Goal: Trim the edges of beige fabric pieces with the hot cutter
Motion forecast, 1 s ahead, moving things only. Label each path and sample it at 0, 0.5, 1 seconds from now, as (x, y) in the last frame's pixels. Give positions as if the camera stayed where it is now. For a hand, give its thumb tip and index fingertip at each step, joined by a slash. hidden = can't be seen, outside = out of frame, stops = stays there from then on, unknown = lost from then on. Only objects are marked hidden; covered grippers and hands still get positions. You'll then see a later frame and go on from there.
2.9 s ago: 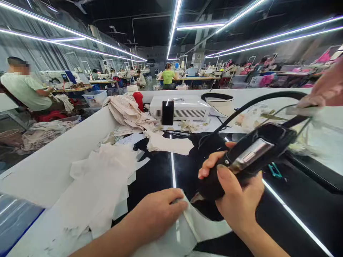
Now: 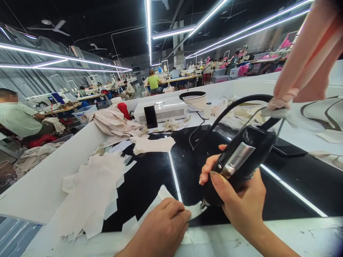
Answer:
black handheld hot cutter: (238, 164) (226, 164) (221, 163)
right hand: (205, 169)/(218, 162) (197, 168)/(209, 161) (193, 167)/(205, 160)

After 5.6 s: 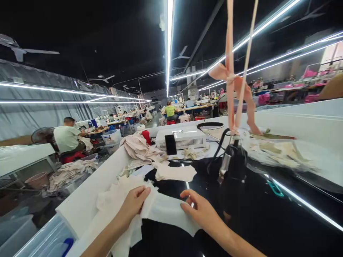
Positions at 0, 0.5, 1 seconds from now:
beige fabric piece: (167, 210) (175, 171) (176, 175)
left hand: (155, 185)/(144, 199) (163, 160)/(161, 161) (165, 168)/(162, 168)
right hand: (182, 204)/(180, 201) (188, 163)/(190, 162) (188, 163)/(190, 161)

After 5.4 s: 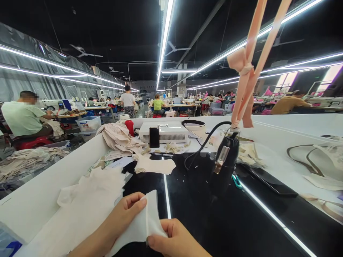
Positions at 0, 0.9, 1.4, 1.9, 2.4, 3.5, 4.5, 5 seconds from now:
black handheld hot cutter: (226, 157) (226, 157) (226, 157) (226, 157) (226, 157) (195, 186) (201, 188) (199, 188)
beige fabric piece: (139, 225) (138, 198) (154, 207) (153, 211) (153, 214) (152, 216) (148, 214) (148, 214)
left hand: (152, 200)/(145, 210) (147, 186)/(148, 192) (165, 239)/(161, 227) (158, 241)/(157, 232) (148, 244)/(152, 234) (148, 240)/(152, 231) (171, 238)/(168, 249) (171, 234)/(169, 250)
right hand: (142, 244)/(155, 245) (154, 203)/(158, 210) (179, 188)/(167, 184) (178, 196)/(165, 199) unknown

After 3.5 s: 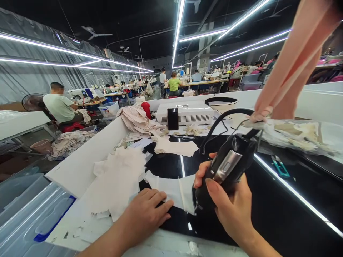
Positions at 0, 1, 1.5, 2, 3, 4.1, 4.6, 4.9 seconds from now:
black handheld hot cutter: (227, 170) (236, 173) (233, 173) (235, 172) (233, 170) stops
beige fabric piece: (171, 191) (167, 189) stops
left hand: (168, 209)/(171, 203) (190, 210)/(186, 219) (190, 208)/(188, 220) (192, 214)/(186, 219) (186, 207)/(187, 218) (190, 217)/(189, 211) stops
right hand: (201, 173)/(209, 171) (207, 175)/(216, 169) (205, 177)/(212, 175) (207, 176)/(216, 171) (205, 174)/(212, 171) (208, 177)/(217, 162) stops

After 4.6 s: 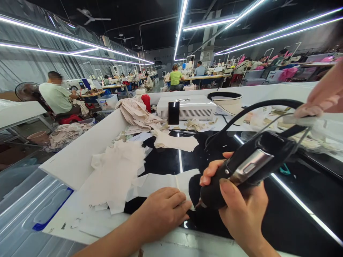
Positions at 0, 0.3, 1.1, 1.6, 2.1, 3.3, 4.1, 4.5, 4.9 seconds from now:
black handheld hot cutter: (247, 169) (246, 168) (243, 166) (241, 166) (238, 169) (262, 156) (255, 156) (262, 161) (265, 163)
beige fabric piece: (167, 184) (166, 185) (166, 184) (166, 184) (165, 183) (157, 190) (157, 190) (156, 190) (158, 188)
left hand: (190, 212)/(189, 206) (190, 213)/(190, 205) (189, 212)/(191, 204) (189, 211)/(192, 205) (186, 209)/(190, 199) (205, 209)/(204, 199) (204, 207)/(202, 200) (202, 208)/(201, 201) (196, 206)/(197, 204)
right hand: (215, 173)/(223, 159) (215, 172)/(224, 159) (215, 169)/(222, 157) (211, 168)/(220, 160) (208, 171)/(219, 165) (232, 155)/(238, 155) (227, 156)/(236, 152) (230, 161)/(238, 156) (235, 165)/(242, 154)

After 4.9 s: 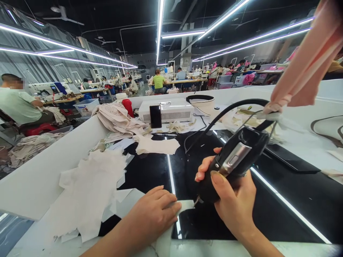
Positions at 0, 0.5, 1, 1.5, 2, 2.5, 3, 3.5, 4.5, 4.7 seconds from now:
black handheld hot cutter: (232, 163) (235, 159) (228, 161) (234, 161) (232, 169) (239, 169) (241, 176) (241, 180) (227, 170) (227, 169)
beige fabric piece: (140, 200) (142, 202) (143, 206) (143, 203) (142, 204) (141, 204) (148, 201) (147, 198) (153, 207) (154, 208)
left hand: (180, 213)/(181, 210) (179, 215)/(181, 212) (183, 220)/(186, 218) (180, 217)/(183, 213) (181, 218)/(183, 214) (179, 218)/(182, 213) (160, 218)/(178, 207) (159, 212)/(175, 212) outside/(185, 220) outside/(187, 221)
right hand: (208, 168)/(214, 155) (209, 162)/(214, 151) (203, 165)/(209, 154) (208, 162)/(214, 152) (206, 173)/(211, 159) (211, 171)/(216, 158) (208, 178)/(217, 164) (208, 186)/(218, 168) (201, 174)/(207, 160) (199, 175)/(206, 160)

